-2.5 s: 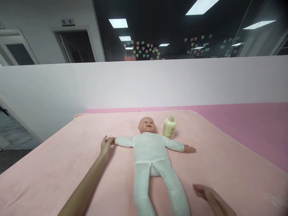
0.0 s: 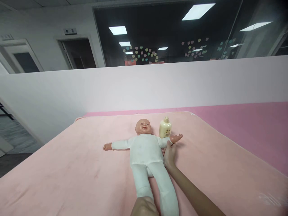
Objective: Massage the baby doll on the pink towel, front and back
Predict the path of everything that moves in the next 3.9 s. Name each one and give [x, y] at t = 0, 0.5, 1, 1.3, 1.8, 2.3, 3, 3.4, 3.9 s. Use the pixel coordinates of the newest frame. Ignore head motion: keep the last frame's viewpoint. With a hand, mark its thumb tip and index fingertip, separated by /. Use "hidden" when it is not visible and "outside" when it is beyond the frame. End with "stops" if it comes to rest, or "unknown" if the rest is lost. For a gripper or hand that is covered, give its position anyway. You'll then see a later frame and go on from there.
right hand: [168, 142]/[169, 137] [155, 146]/[153, 136] [157, 143]/[157, 135] [155, 146]/[152, 137] [170, 141]/[169, 138] [155, 146]/[154, 138] [161, 142]/[164, 136] [157, 144]/[157, 137] [166, 142]/[167, 137]

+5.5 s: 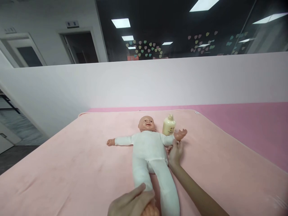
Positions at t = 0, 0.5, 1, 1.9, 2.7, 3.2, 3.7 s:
left hand: [152, 206]/[151, 188] [142, 178]/[144, 162] unknown
right hand: [174, 140]/[174, 137] [160, 142]/[159, 135] [160, 142]/[160, 135] [156, 142]/[155, 135] [159, 142]/[160, 135] [155, 142]/[155, 136] [165, 141]/[167, 138]

